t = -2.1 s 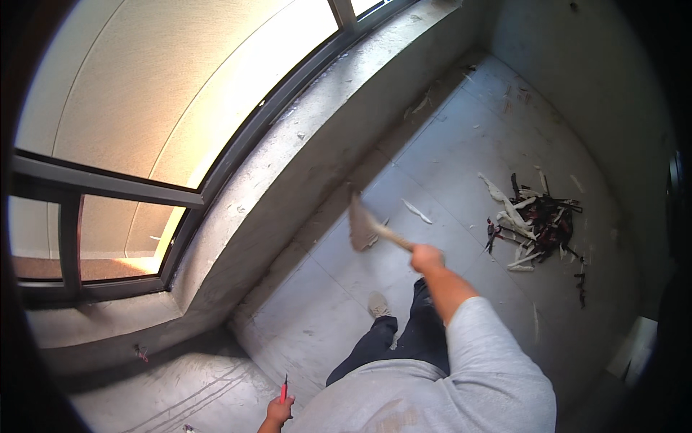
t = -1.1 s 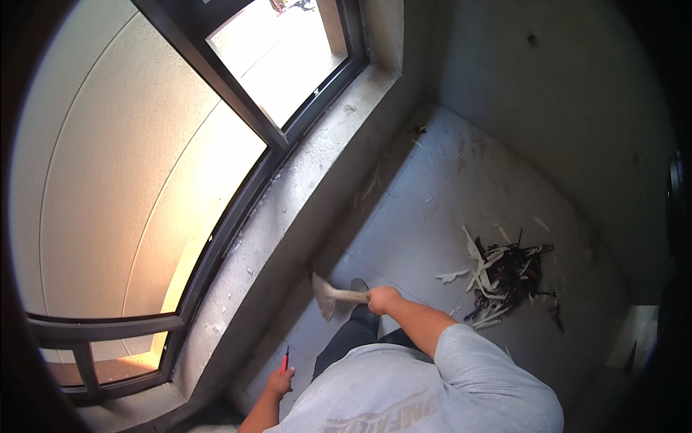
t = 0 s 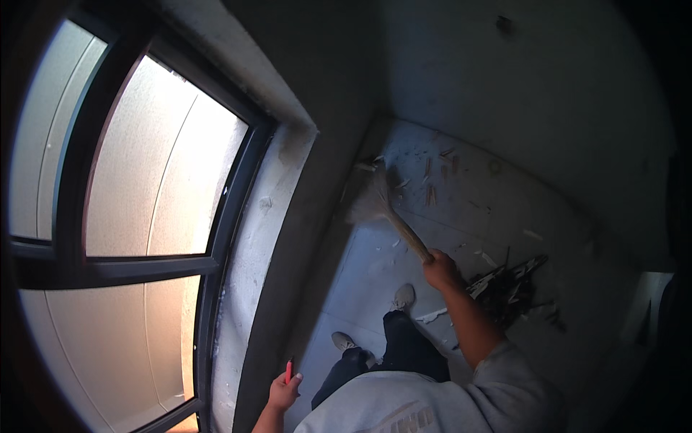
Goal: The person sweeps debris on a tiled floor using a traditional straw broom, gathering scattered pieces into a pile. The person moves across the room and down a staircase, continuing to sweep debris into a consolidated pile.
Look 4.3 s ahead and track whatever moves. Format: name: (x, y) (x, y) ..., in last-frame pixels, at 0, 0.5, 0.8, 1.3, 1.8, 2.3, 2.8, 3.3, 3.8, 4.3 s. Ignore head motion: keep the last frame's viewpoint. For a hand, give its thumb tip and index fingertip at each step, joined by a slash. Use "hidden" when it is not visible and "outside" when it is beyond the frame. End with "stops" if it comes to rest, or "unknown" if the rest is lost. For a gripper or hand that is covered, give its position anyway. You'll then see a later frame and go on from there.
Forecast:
straw broom: (386, 212) (389, 181) (393, 246) (439, 265) (405, 205) (416, 295) (532, 324) (525, 312) (360, 291) (424, 317)
red utility knife: (289, 372) (274, 367) (257, 345) (259, 331) (262, 351) (260, 331) (311, 340) (358, 319) (298, 305) (264, 301)
pile of black and white scraps: (506, 292) (506, 292) (506, 292) (506, 292) (506, 292) (506, 292) (530, 304) (575, 315) stops
left hand: (300, 375)/(298, 383) (281, 372)/(280, 368) (265, 350)/(262, 356) (265, 339)/(260, 342) (268, 357)/(266, 344) (267, 339)/(263, 343) (315, 349)/(308, 352) (357, 335)/(343, 330) (302, 320)/(290, 318) (266, 312)/(259, 311)
right hand: (425, 257)/(426, 252) (398, 215)/(400, 217) (420, 293)/(424, 286) (445, 331)/(451, 323) (404, 249)/(407, 250) (427, 348)/(434, 338) (534, 353)/(533, 354) (504, 368)/(512, 362) (370, 334)/(373, 329) (420, 366)/(424, 363)

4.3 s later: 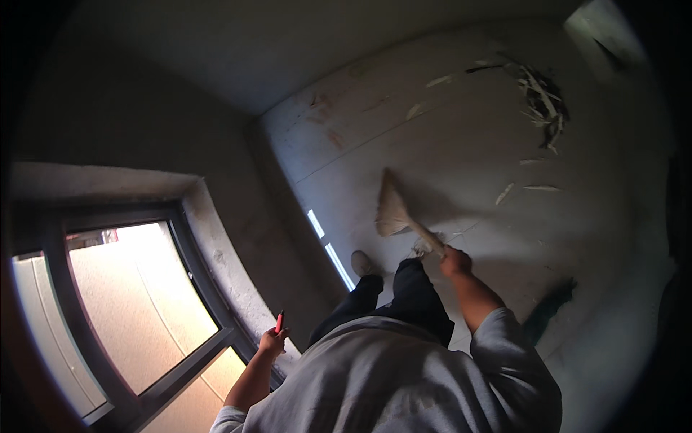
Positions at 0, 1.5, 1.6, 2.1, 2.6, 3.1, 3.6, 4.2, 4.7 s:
straw broom: (405, 219) (550, 268) (549, 282) (552, 276) (581, 177) (573, 83) (582, 56) (508, 52) (431, 74)
red utility knife: (280, 323) (418, 201) (420, 191) (546, 82) (538, 88) (509, 45) (505, 68) (537, 75) (525, 164)
pile of black and white scraps: (543, 101) (543, 101) (543, 101) (543, 101) (543, 101) (546, 92) (561, 51) (568, 58) (568, 58)
left hand: (289, 329)/(286, 334) (420, 225)/(413, 221) (416, 213)/(412, 208) (547, 92)/(541, 92) (542, 98)/(537, 96) (514, 52)/(511, 53) (514, 75)/(509, 78) (545, 76)/(544, 87) (533, 160)/(538, 171)
right hand: (446, 256)/(447, 251) (527, 308)/(527, 311) (524, 312)/(525, 313) (543, 283)/(542, 282) (568, 168)/(568, 170) (572, 86)/(574, 86) (576, 66)/(577, 67) (550, 83)/(551, 87) (466, 85)/(467, 87)

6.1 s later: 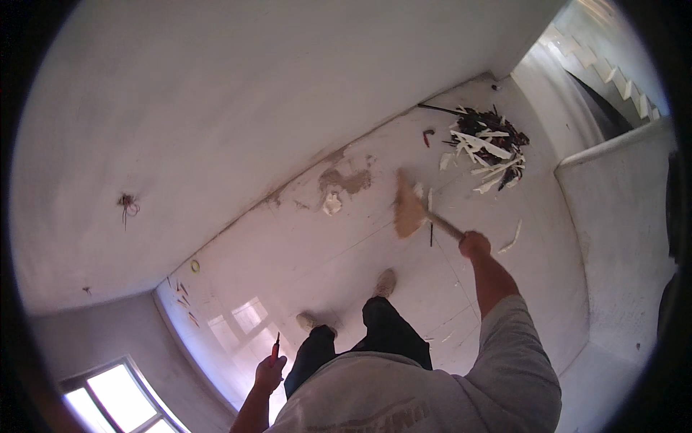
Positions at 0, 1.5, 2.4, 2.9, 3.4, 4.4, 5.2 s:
straw broom: (424, 213) (531, 137) (546, 236) (534, 182) (507, 124) (545, 107) (562, 129)
red utility knife: (275, 351) (456, 215) (460, 130) (465, 98) (462, 96) (558, 43) (557, 34)
pile of black and white scraps: (489, 144) (507, 135) (552, 115) stops
left hand: (283, 359)/(282, 366) (467, 224)/(458, 238) (467, 139)/(456, 143) (470, 106)/(462, 109) (470, 99)/(456, 100) (555, 45)/(567, 50) (556, 39)/(566, 54)
right hand: (462, 241)/(465, 239) (554, 159)/(553, 159) (538, 279)/(538, 288) (522, 193)/(519, 194) (524, 169)/(524, 177) (615, 155)/(603, 156) (604, 215)/(596, 216)

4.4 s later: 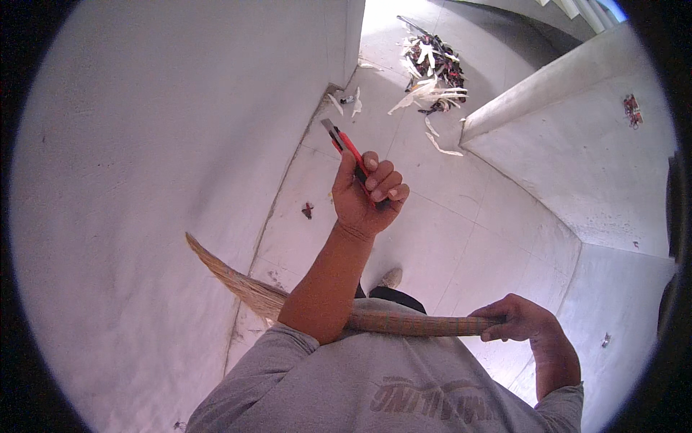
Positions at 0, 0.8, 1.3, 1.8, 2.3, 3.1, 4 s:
straw broom: (351, 320) (424, 227) (334, 254) (343, 169) (414, 92) (429, 51) (467, 110)
red utility knife: (348, 152) (301, 255) (288, 311) (288, 332) (352, 210) (308, 153) (369, 37)
pile of black and white scraps: (435, 71) (435, 71) (435, 71) (435, 71) (435, 71) (434, 66) outside
left hand: (347, 150)/(371, 166) (307, 262)/(341, 280) (300, 317)/(298, 328) (300, 337)/(303, 345) (367, 212)/(361, 227) (319, 157)/(313, 170) (373, 42)/(364, 45)
right hand: (482, 341)/(472, 319) (503, 317)/(497, 308) (394, 265)/(387, 261) (381, 187)/(382, 187) (443, 124)/(442, 124) (469, 84)/(469, 81) (459, 111)/(458, 114)

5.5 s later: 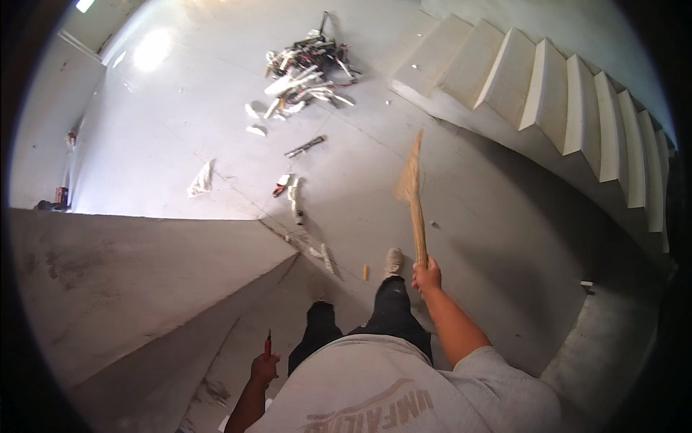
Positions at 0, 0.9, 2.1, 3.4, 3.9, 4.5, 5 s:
straw broom: (415, 197) (375, 212) (282, 176) (269, 57) (241, 58) (187, 167) (201, 98)
red utility knife: (268, 346) (345, 380) (372, 334) (294, 260) (242, 157) (221, 186) (212, 196)
pile of black and white scraps: (308, 71) (308, 71) (308, 71) (290, 46) (304, 32) stops
crumpled white plastic sheet: (201, 179) (201, 179) (201, 179) (201, 179) (201, 179) (201, 179) (229, 94)
left hand: (278, 355)/(277, 360) (357, 380)/(359, 385) (385, 328)/(391, 339) (303, 251)/(312, 264) (250, 149)/(253, 160) (225, 175)/(233, 186) (212, 186)/(222, 198)
right hand: (417, 265)/(421, 256) (425, 248)/(424, 247) (334, 175)/(332, 174) (292, 43)/(297, 44) (272, 59)/(274, 60) (213, 145)/(217, 148) (218, 90)/(223, 91)

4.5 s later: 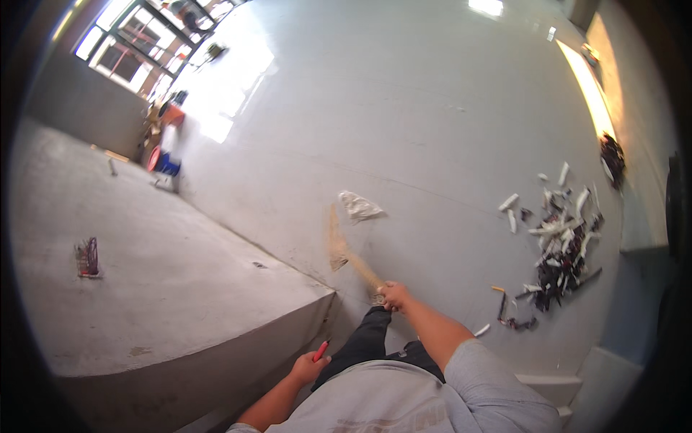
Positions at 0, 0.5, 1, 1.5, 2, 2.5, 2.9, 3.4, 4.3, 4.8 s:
straw broom: (348, 254) (452, 207) (549, 292) (486, 361) (581, 271) (624, 183) (581, 206) (599, 166) (519, 336) (572, 273)
red utility knife: (321, 351) (313, 332) (359, 250) (485, 193) (484, 141) (495, 110) (516, 126) (531, 165) (542, 106) (594, 167)
pile of black and white scraps: (562, 249) (562, 249) (562, 249) (562, 249) (563, 248) (602, 162) (597, 154) stops
crumpled white plastic sheet: (360, 206) (473, 200) (555, 223) (555, 223) (555, 223) (577, 145) (569, 112) stops
left hand: (330, 360)/(323, 365) (320, 337)/(315, 342) (364, 264)/(351, 270) (483, 208)/(472, 205) (483, 152)/(475, 150) (499, 118)/(492, 118) (520, 135)/(513, 136) (536, 177)/(530, 179) (539, 110)/(533, 106) (592, 171)/(587, 163)
right hand: (379, 291)/(379, 290) (463, 238)/(462, 245) (490, 363)/(485, 367) (477, 355)/(473, 357) (569, 270)/(569, 271) (610, 202)/(609, 204) (574, 208)/(571, 211) (597, 170)/(597, 172) (500, 308)/(497, 308) (561, 257)/(558, 257)

